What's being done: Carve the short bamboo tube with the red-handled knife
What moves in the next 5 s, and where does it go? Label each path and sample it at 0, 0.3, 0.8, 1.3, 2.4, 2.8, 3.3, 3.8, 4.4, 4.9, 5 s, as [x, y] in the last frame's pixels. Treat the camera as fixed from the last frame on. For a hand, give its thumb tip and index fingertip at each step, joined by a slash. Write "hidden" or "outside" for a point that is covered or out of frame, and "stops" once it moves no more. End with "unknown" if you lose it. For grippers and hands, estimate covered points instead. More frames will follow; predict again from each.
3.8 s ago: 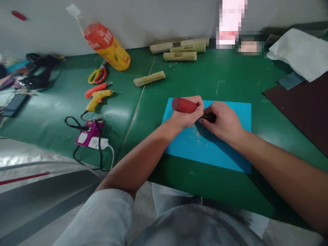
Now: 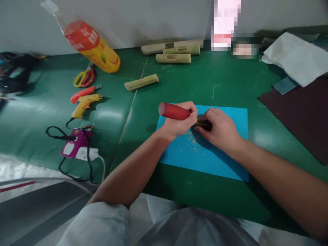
red-handled carving knife: [179, 113] [175, 115] [179, 123] [181, 119] [180, 114] [179, 114] [180, 112] [180, 112] [183, 114] [181, 115] [179, 115]

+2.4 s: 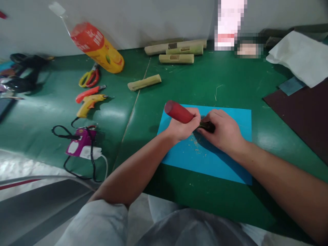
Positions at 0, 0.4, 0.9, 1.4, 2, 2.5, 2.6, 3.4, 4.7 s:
left hand: [199, 118]/[194, 125] [199, 117]/[194, 124] [199, 116]/[195, 124] [199, 115]/[195, 123] [200, 115]/[196, 122] [201, 116]/[196, 123] [200, 116]/[196, 123] [202, 119]/[197, 125] [209, 111]/[198, 120]

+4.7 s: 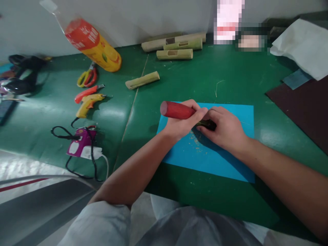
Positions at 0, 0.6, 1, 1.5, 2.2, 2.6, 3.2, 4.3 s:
red-handled carving knife: [182, 112] [185, 113] [190, 122] [181, 122] [170, 136] [173, 133] hidden [191, 120]
short dark bamboo tube: [203, 123] [203, 125] [208, 126] [204, 124] [201, 125] [202, 126] [203, 125] [210, 127]
left hand: [209, 108]/[197, 118] [201, 110]/[195, 119] [202, 116]/[200, 120] [199, 115]/[197, 120] [191, 117]/[192, 124] [196, 118]/[193, 126] unknown

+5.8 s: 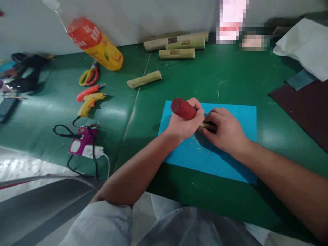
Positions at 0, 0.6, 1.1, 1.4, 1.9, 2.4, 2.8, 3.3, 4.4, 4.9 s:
red-handled carving knife: [187, 111] [181, 122] [176, 117] [185, 115] [184, 102] [188, 99] [181, 97] [188, 99] [192, 104] [180, 94]
left hand: [202, 110]/[197, 116] [200, 118]/[197, 121] [194, 105]/[193, 117] [203, 106]/[197, 117] [205, 93]/[197, 109] [216, 90]/[195, 109] [203, 84]/[187, 107] [215, 94]/[196, 109] [221, 97]/[198, 112] [200, 85]/[185, 105]

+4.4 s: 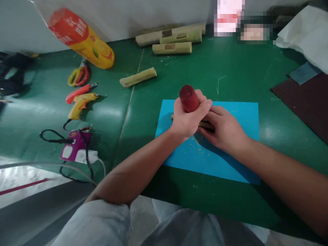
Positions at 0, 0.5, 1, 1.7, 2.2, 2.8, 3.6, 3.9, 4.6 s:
red-handled carving knife: [191, 102] [178, 91] [185, 96] [178, 91] [181, 96] [178, 95] [180, 97] [176, 96] [178, 98]
left hand: [223, 93]/[198, 110] [199, 81]/[183, 104] [214, 89]/[191, 110] [200, 78]/[183, 105] [210, 83]/[188, 110] [210, 85]/[187, 110] [206, 83]/[185, 109] [199, 90]/[182, 109] [202, 79]/[187, 108]

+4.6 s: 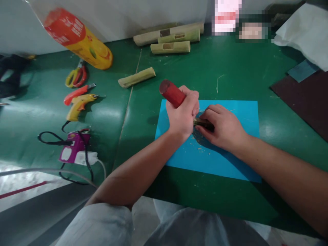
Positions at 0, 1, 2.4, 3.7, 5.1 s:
red-handled carving knife: [177, 98] [174, 92] [180, 97] [174, 94] [154, 105]
left hand: [201, 78]/[186, 107] [200, 80]/[183, 105] [210, 85]/[191, 107] [198, 84]/[185, 106] [128, 68]/[192, 88]

